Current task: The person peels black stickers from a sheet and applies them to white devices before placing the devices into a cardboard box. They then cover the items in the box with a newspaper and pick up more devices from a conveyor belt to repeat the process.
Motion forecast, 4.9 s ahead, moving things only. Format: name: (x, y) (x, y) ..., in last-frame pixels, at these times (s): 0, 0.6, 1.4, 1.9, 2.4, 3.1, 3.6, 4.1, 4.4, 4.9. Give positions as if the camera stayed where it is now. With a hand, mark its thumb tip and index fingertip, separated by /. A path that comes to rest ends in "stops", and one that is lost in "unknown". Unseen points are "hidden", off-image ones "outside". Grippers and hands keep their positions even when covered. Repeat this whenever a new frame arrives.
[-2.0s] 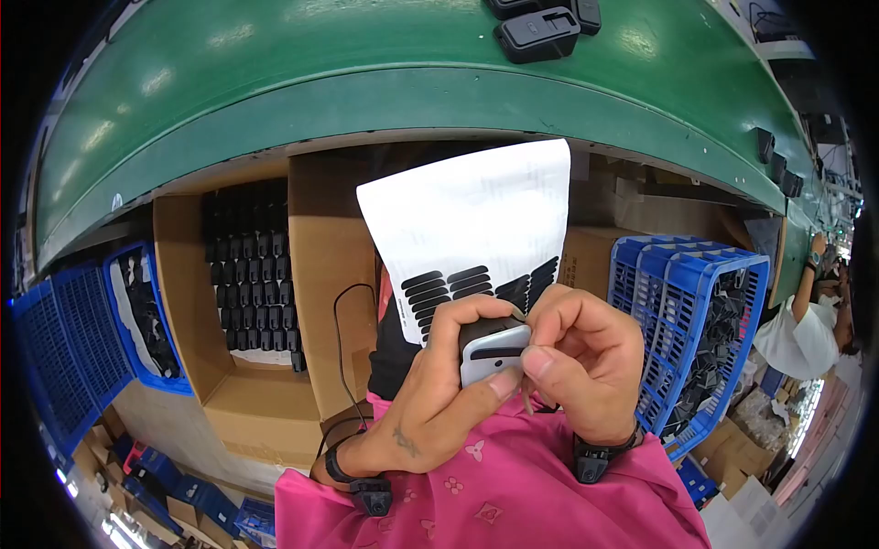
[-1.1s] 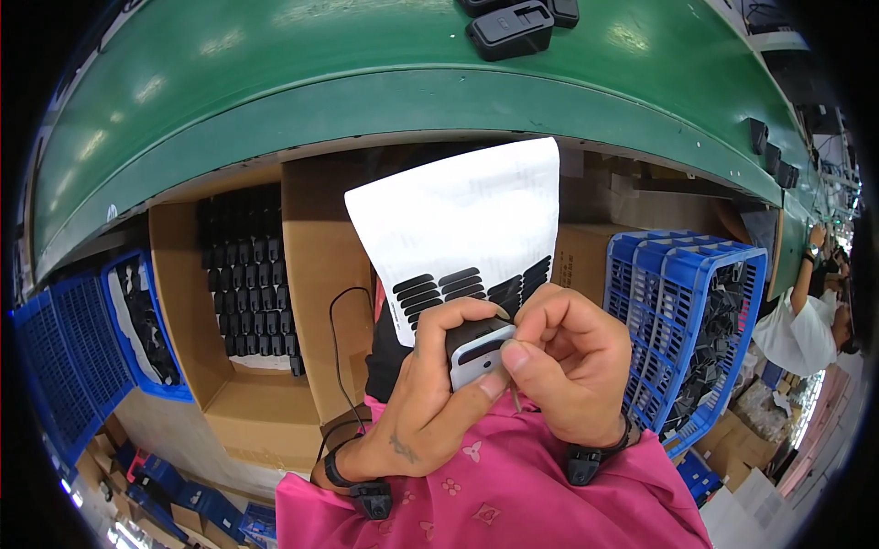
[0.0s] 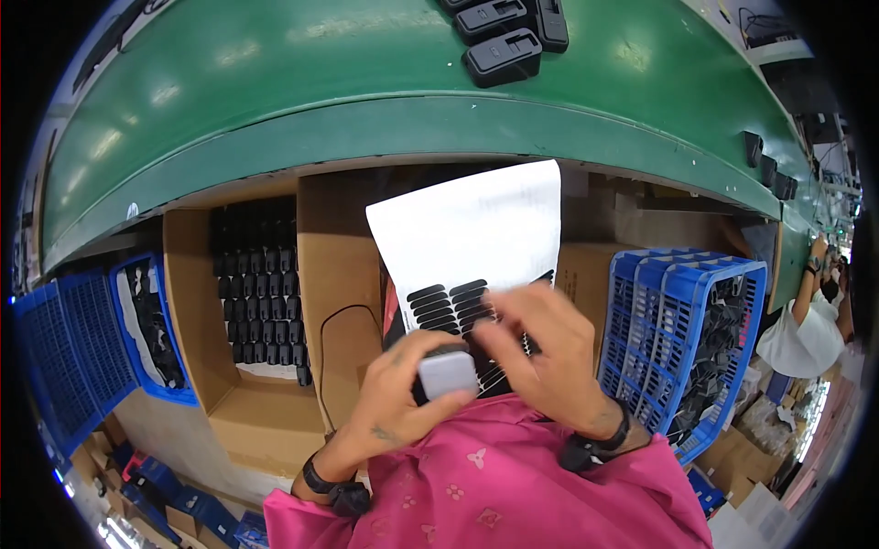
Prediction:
white and black device: (446, 373) (403, 353) (451, 369) (451, 371) (444, 369) (429, 367) (197, 292) (297, 378) hidden hidden
black strip sticker: hidden (439, 298) (457, 376) (456, 371) (447, 368) (427, 347) hidden hidden hidden hidden
black plastic device: (503, 58) (503, 58) (503, 58) (503, 58) (503, 58) (503, 58) (503, 58) (503, 58) (503, 58) (450, 11)
black plastic device: (552, 26) (552, 26) (552, 26) (552, 26) (552, 26) (552, 26) hidden hidden hidden (499, 18)
left hand: (466, 399)/(458, 342) (422, 375)/(428, 318) (468, 386)/(461, 331) (470, 384)/(459, 335) (465, 382)/(449, 333) (422, 358)/(434, 324) (202, 284)/(195, 284) (303, 385)/(295, 382) (306, 380)/(307, 379) (290, 333)/(290, 333)
right hand: (490, 330)/(496, 300) (459, 305)/(462, 287) (493, 376)/(492, 367) (492, 373)/(491, 363) (480, 369)/(481, 361) (470, 349)/(479, 351) (684, 173)/(662, 176) (693, 144)/(679, 141) (686, 143)/(666, 136) (384, 38)/outside

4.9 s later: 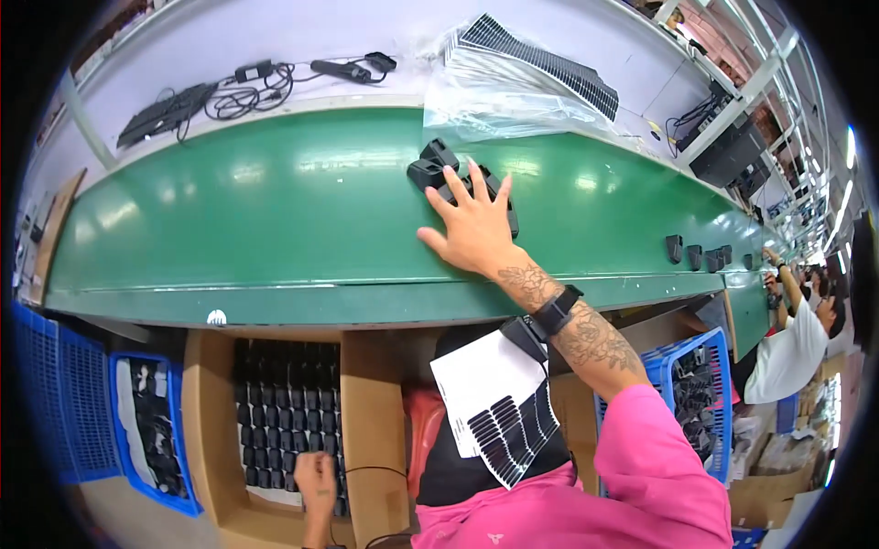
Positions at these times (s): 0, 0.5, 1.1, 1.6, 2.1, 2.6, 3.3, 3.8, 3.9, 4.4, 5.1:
white and black device: (424, 174) (424, 174) (558, 193) (535, 410) (518, 396) (510, 385) (547, 425) (546, 430) stops
black strip sticker: hidden hidden hidden hidden (522, 415) (526, 409) (565, 414) (559, 415) (558, 415) (557, 415) (550, 417)
black plastic device: (486, 220) (581, 216) stops
black plastic device: (510, 220) (616, 210) stops
black plastic device: (488, 183) (624, 190) stops
left hand: (327, 460)/(326, 460) (389, 490)/(383, 487) (486, 519)/(480, 509) (528, 430)/(517, 393) (522, 402)/(493, 371) (496, 387)/(484, 360) (559, 425)/(543, 395) (561, 430)/(548, 400) unknown
right hand: (435, 230)/(436, 186) (445, 171)/(460, 131) (521, 204)/(542, 187) (538, 433)/(518, 366) (527, 423)/(536, 419) (534, 414)/(538, 403) (582, 414)/(583, 408) (577, 414)/(582, 413) (577, 413)/(580, 412) (575, 414)/(579, 412) (565, 418)/(570, 414)

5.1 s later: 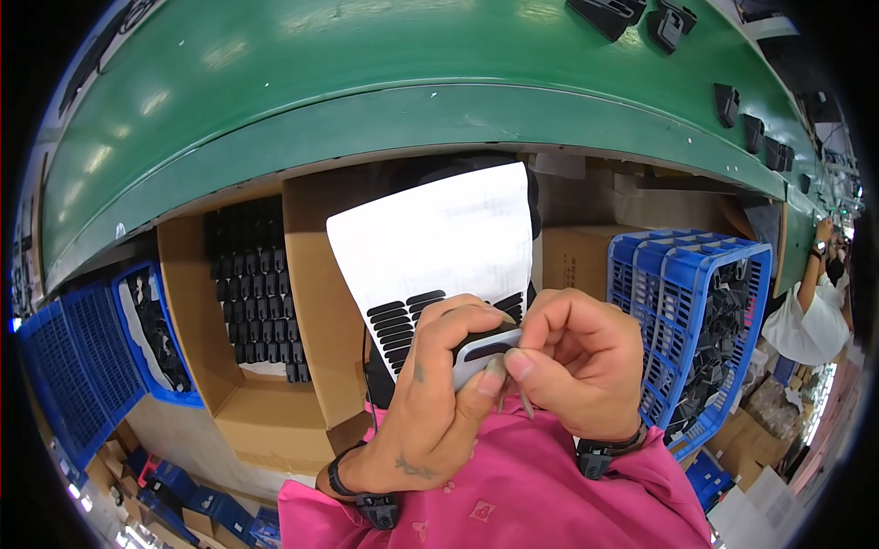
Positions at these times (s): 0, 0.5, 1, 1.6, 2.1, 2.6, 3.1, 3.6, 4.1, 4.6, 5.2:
white and black device: (482, 353) (479, 348) (452, 350) (426, 401) (380, 360) (376, 358) (416, 395) (449, 379) (464, 381) stops
white sheet of black stickers: (439, 266) (439, 266) (439, 266) (439, 266) (445, 270) (439, 293) (435, 273) stops
black strip sticker: (486, 351) (483, 344) (444, 323) (417, 367) (396, 401) hidden hidden hidden hidden hidden hidden
black strip sticker: hidden hidden hidden hidden hidden hidden (464, 318) (463, 380) (470, 381) (467, 378) (463, 374)
left hand: (499, 375)/(490, 314) (495, 369)/(486, 311) (451, 348)/(444, 290) (446, 434)/(434, 342) (256, 403)/(354, 283) (386, 375)/(372, 291) (426, 414)/(442, 337) (461, 393)/(440, 326) (489, 404)/(461, 332) (486, 401)/(459, 333) (480, 395)/(452, 333)
right hand: (514, 357)/(528, 351) (511, 346)/(521, 341) (516, 347)/(525, 356) (473, 382)/(473, 358) (463, 304)/(452, 281) (480, 320)/(486, 315) (485, 328)/(485, 313) (506, 381)/(507, 373) (497, 383)/(508, 373) (492, 383)/(506, 371) (485, 374)/(503, 367)

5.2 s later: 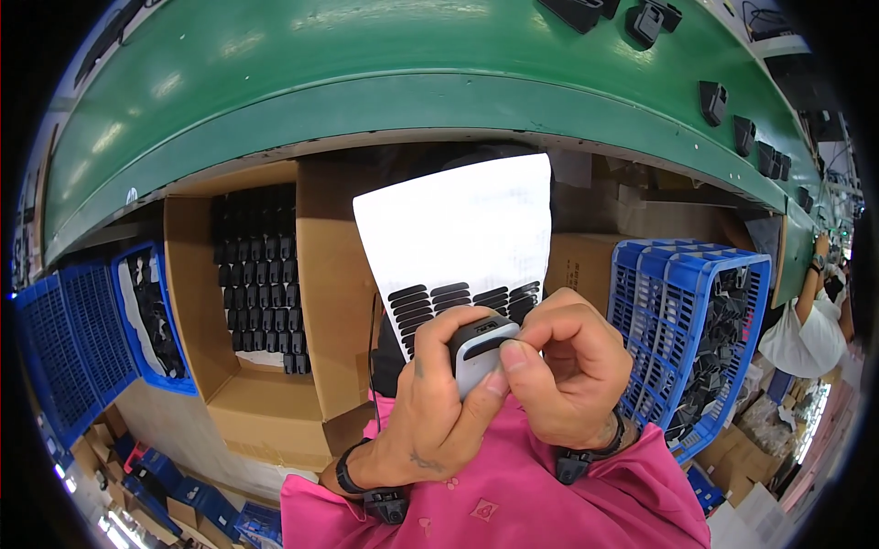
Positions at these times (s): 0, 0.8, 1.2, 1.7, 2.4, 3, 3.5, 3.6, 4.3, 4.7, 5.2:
white and black device: (481, 351) (468, 346) (483, 343) (450, 334) (440, 320) (450, 341) (427, 338) (423, 339) (446, 345) (449, 330) (454, 332)
black strip sticker: hidden (488, 386) (471, 355) (446, 311) hidden hidden hidden hidden (442, 348) (453, 343) (467, 336)
black strip sticker: (486, 347) (464, 319) hidden hidden hidden hidden hidden hidden hidden hidden hidden
left hand: (500, 372)/(475, 307) (481, 352)/(469, 300) (478, 372)/(451, 290) (483, 359)/(457, 263) (458, 326)/(437, 281) (492, 349)/(470, 315) (481, 344)/(431, 319) (478, 345)/(429, 326) (474, 379)/(419, 300) (466, 349)/(440, 296) (472, 353)/(444, 292)
right hand: (508, 347)/(525, 341) (558, 327)/(547, 338) (520, 349)/(505, 287) (530, 336)/(544, 293) (492, 326)/(491, 295) (491, 327)/(496, 315) (475, 353)/(480, 315) (469, 357)/(477, 323) (500, 352)/(510, 323) (503, 336)/(509, 320) (499, 328)/(508, 320)

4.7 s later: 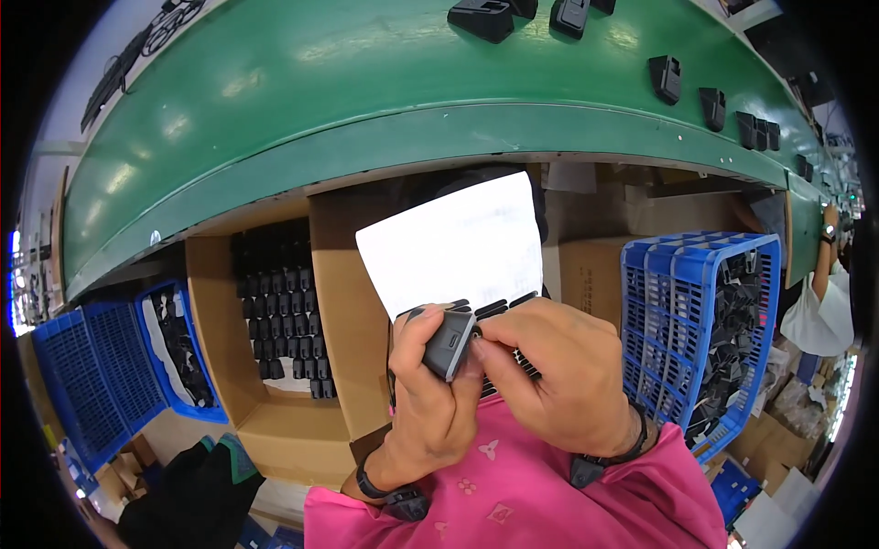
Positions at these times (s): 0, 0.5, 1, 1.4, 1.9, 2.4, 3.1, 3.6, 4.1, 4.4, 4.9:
white and black device: (448, 342) (453, 343) (463, 349) (450, 348) (469, 352) (470, 352) (466, 351) (462, 350) (459, 350) (462, 359) (457, 363)
black strip sticker: (450, 352) (461, 345) (456, 350) (475, 341) (471, 358) (468, 350) (464, 349) (461, 348) (457, 347) stops
left hand: (467, 359)/(435, 311) (472, 362)/(440, 308) (475, 367)/(448, 302) (465, 366)/(442, 301) (485, 370)/(463, 305) (483, 368)/(464, 308) (483, 368)/(461, 309) (481, 367)/(458, 308) (479, 368)/(456, 309) (470, 369)/(454, 307) (464, 373)/(455, 311)
right hand: (494, 343)/(497, 328) (491, 337)/(498, 328) (495, 354)/(502, 351) (509, 345)/(522, 338) (496, 355)/(511, 345) (494, 350)/(510, 341) (485, 354)/(505, 341) (484, 350)/(508, 342) (480, 342)/(498, 332) (509, 322)/(501, 307) (504, 333)/(489, 317)

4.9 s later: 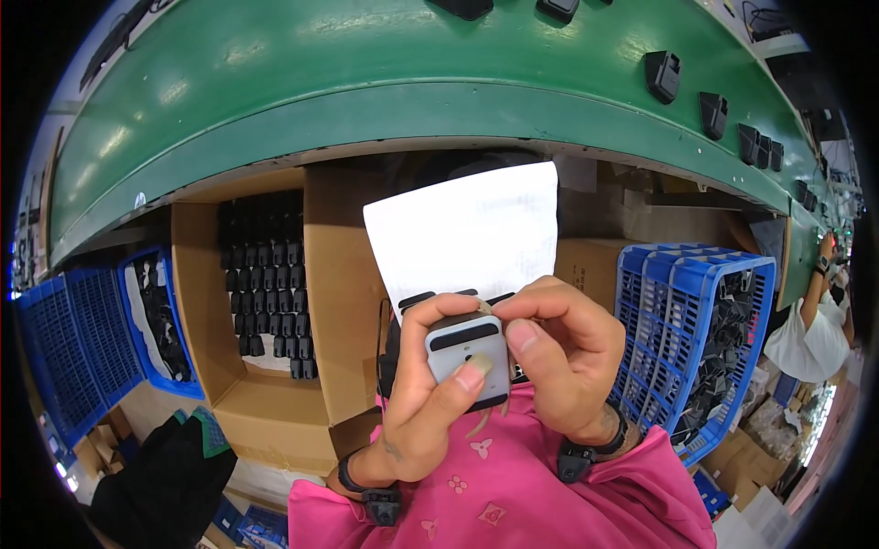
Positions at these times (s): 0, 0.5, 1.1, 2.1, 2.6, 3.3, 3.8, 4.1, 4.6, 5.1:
white and black device: (467, 358) (459, 357) (279, 353) (299, 354) (303, 354) hidden hidden hidden hidden hidden
white and black device: hidden hidden hidden hidden hidden outside (404, 343) (440, 320) (439, 311) (475, 361)
black strip sticker: hidden hidden hidden hidden hidden hidden hidden (498, 295) (491, 303) (517, 352)
left hand: (476, 370)/(467, 300) (481, 377)/(479, 308) (265, 356)/(268, 335) (291, 348)/(299, 355) (295, 357)/(297, 364) (270, 346)/(271, 345) (421, 339)/(386, 280) (399, 303)/(457, 273) (376, 285)/(448, 263) (488, 375)/(491, 304)
right hand: (523, 329)/(507, 310) (502, 345)/(512, 325) (627, 163)/(620, 156) (683, 120)/(659, 121) (673, 121)/(650, 122) (428, 8)/outside (426, 351)/(427, 304) (509, 310)/(523, 282) (511, 306)/(518, 304) (551, 354)/(558, 349)

